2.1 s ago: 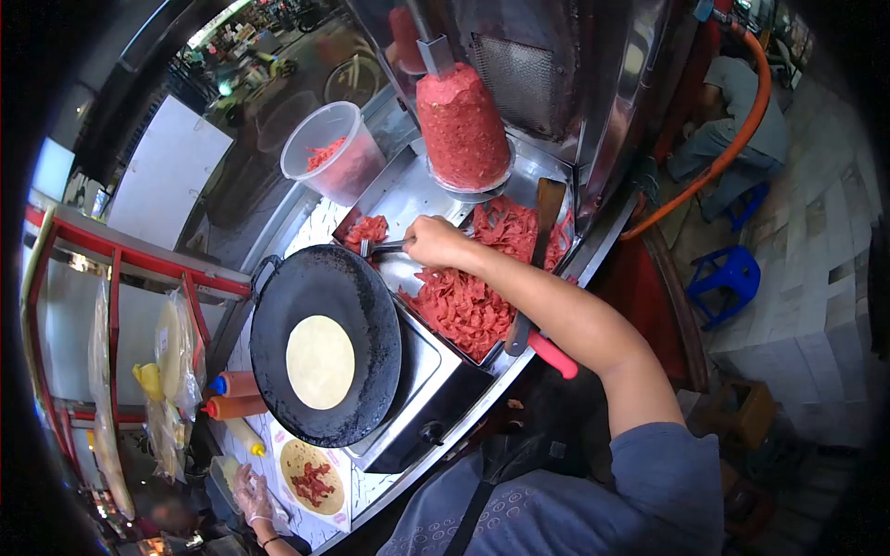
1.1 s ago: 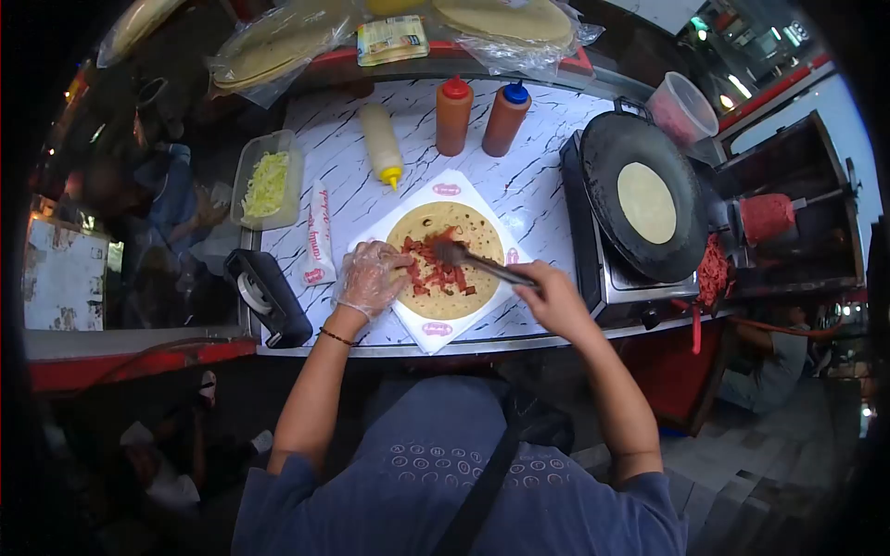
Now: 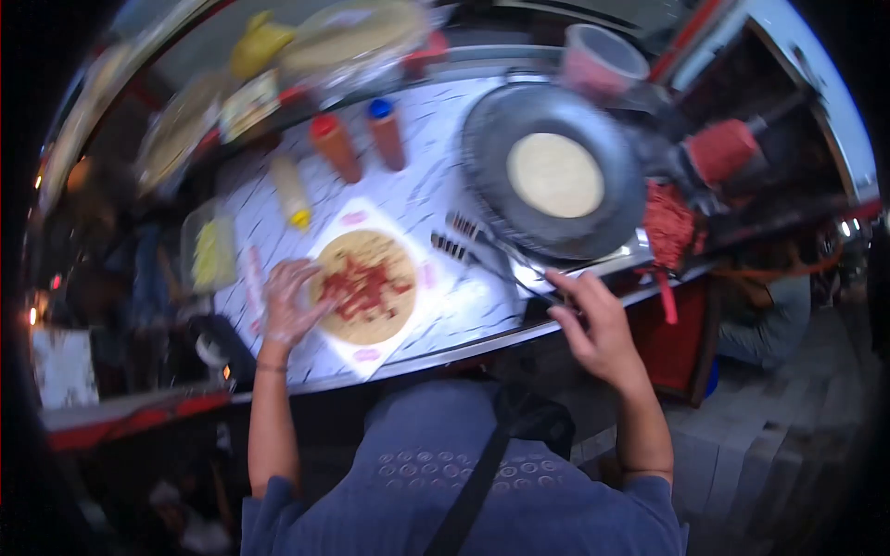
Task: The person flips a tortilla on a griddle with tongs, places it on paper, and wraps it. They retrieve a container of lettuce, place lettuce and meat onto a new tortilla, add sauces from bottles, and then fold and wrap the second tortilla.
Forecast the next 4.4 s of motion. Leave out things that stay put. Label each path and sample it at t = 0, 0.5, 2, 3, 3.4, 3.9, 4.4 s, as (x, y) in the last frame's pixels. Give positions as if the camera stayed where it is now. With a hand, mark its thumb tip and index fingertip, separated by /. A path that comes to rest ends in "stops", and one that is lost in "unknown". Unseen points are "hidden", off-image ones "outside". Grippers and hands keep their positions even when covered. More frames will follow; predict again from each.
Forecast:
metal tongs: (501, 261) (669, 164) (623, 159) (663, 256) (628, 185) (632, 188) (664, 170)
small pale tortilla: (556, 175) (556, 175) (556, 175) (556, 175) (557, 156) (577, 160) (577, 160)
left hand: (340, 302)/(322, 262) (384, 301)/(358, 258) (319, 307)/(309, 283) (338, 307)/(336, 286) (335, 310)/(324, 280) (306, 302)/(294, 283) (292, 286)/(284, 259)
right hand: (564, 301)/(560, 269) (674, 175)/(672, 178) (670, 217)/(662, 190) (677, 278)/(674, 242) (648, 194)/(640, 171) (667, 211)/(665, 191) (672, 185)/(671, 188)

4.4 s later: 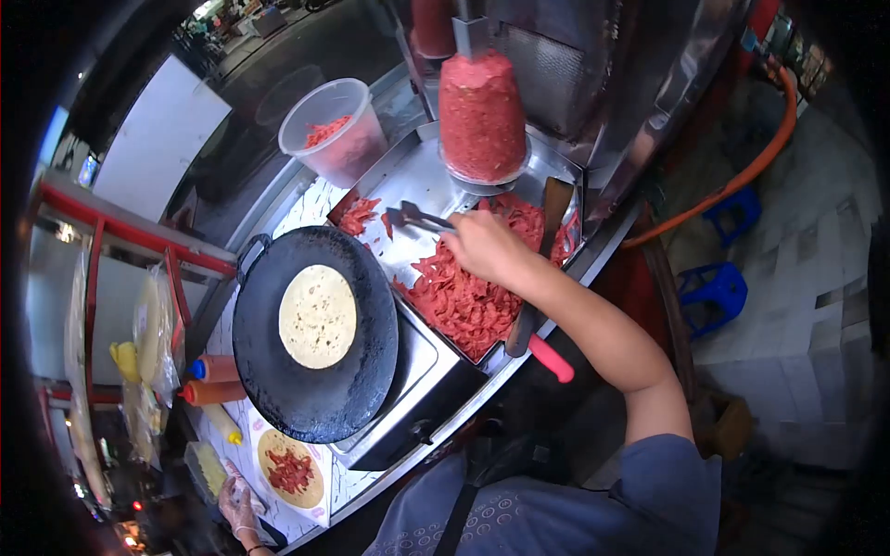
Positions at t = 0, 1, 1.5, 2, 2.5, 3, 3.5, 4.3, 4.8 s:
metal tongs: (426, 221) (395, 221) (292, 475) (281, 463) (386, 368) (292, 284) (359, 367) (468, 288) (287, 445)
small pale tortilla: (317, 316) (317, 316) (317, 316) (317, 316) (317, 316) (276, 297) (282, 336) stops
left hand: (247, 491)/(233, 477) (247, 504)/(236, 495) (277, 490)/(263, 475) (274, 476)/(267, 465) (271, 484)/(264, 474) (281, 518)/(276, 505) outside/(351, 554) (374, 544)/(378, 541) (363, 543)/(366, 540)
right hand: (447, 232)/(458, 227) (431, 233)/(429, 215) (301, 492)/(293, 478) (295, 499)/(275, 479) (423, 416)/(381, 391) (306, 310)/(282, 280) (392, 382)/(346, 367) (459, 308)/(468, 283) (243, 419)/(233, 388)

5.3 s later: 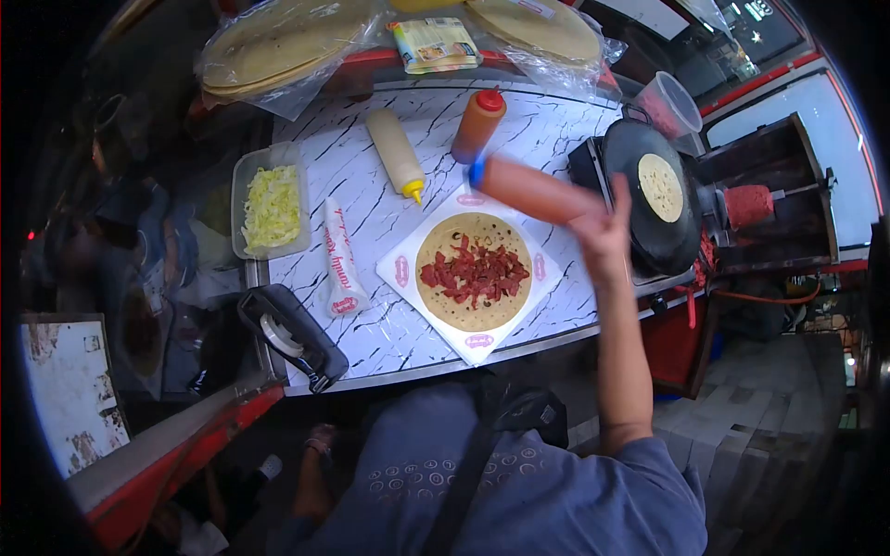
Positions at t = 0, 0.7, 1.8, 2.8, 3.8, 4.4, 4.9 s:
blue-capped sauce bottle: (538, 192) (585, 228) (527, 127) stops
red-capped orange sauce bottle: (477, 125) (477, 125) (479, 125) (613, 254) (593, 256) (557, 232) (628, 180)
left hand: (336, 425)/(334, 428) (333, 402)/(330, 398) (339, 430)/(338, 428) (337, 396)/(334, 396) (341, 411)/(339, 407) (344, 423)/(345, 423) (344, 406)/(345, 405)
right hand: (577, 214)/(600, 176) (572, 218)/(589, 198) (459, 170)/(477, 139) (618, 250)/(632, 227) (612, 248)/(630, 223) (564, 231)/(585, 198) (639, 173)/(638, 134)

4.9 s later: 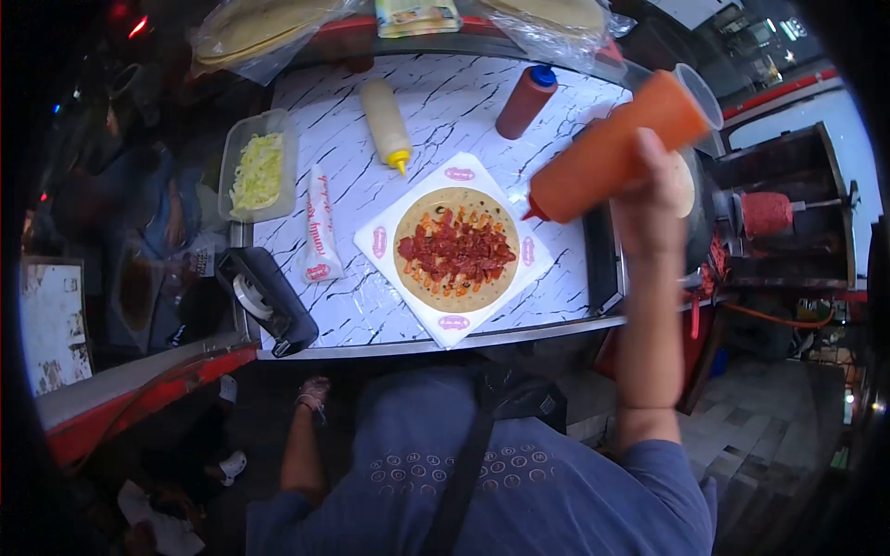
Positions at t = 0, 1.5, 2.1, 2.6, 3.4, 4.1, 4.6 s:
red-capped orange sauce bottle: (616, 150) (475, 97) stops
yellow-capped mayonnaise bottle: (385, 124) (573, 227) (620, 236) (606, 239) (548, 201) (609, 162) (424, 109)
right hand: (622, 137)/(630, 99) (558, 239)/(571, 199) (600, 236)/(620, 206) (591, 237)/(614, 201) (517, 205)/(535, 173) (571, 195)/(598, 133) (433, 154)/(469, 130)

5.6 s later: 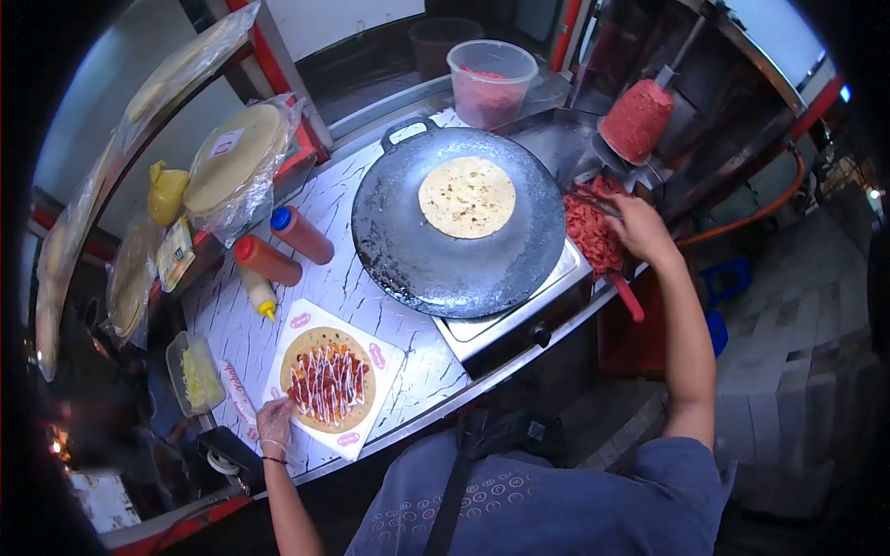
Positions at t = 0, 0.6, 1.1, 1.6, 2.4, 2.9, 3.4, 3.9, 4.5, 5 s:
metal tongs: (598, 203) (547, 147) (599, 232) hidden hidden hidden hidden hidden hidden hidden
small pale tortilla: (467, 197) (476, 154) (467, 190) stops
tortilla topped with meat: (328, 378) (327, 374) (323, 378) (321, 380) (341, 380) (333, 412) (326, 395) hidden hidden hidden
white printed wrapping paper: (328, 379) (328, 379) (328, 379) (328, 379) (330, 379) (331, 375) (331, 367) (335, 371) (329, 362) (322, 362)
left hand: (289, 401)/(288, 398) (294, 395)/(290, 399) (306, 414)/(298, 402) (306, 413)/(309, 403) (317, 391)/(320, 374) (316, 442)/(315, 421) (309, 406)/(307, 402) (312, 402)/(304, 391) (290, 361)/(283, 360) (263, 386)/(277, 393)
right hand: (612, 216)/(610, 191) (583, 168)/(575, 139) (601, 232)/(611, 208) (312, 317)/(323, 298) (347, 453)/(332, 441) (344, 443)/(339, 438) (334, 397)/(336, 395) (332, 371)/(330, 356) (311, 394)/(307, 382) (301, 384)/(277, 382)

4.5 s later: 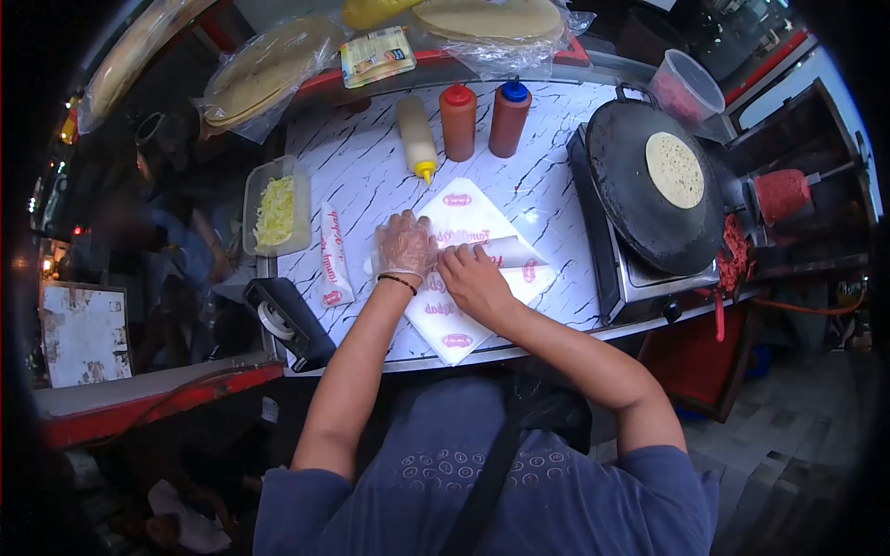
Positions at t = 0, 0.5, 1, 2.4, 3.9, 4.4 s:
white printed wrapping paper: (456, 253) (442, 251) (462, 237) (460, 261) (393, 273) (478, 243)
left hand: (431, 233)/(420, 230) (370, 250)/(382, 264) (409, 243)/(417, 235) (460, 298)/(465, 280) (393, 307)/(408, 306) (487, 266)/(480, 229)
right hand: (451, 277)/(449, 262) (437, 262)/(408, 249) (452, 251)/(444, 237) (464, 263)/(479, 251) (397, 297)/(429, 289) (474, 263)/(481, 225)

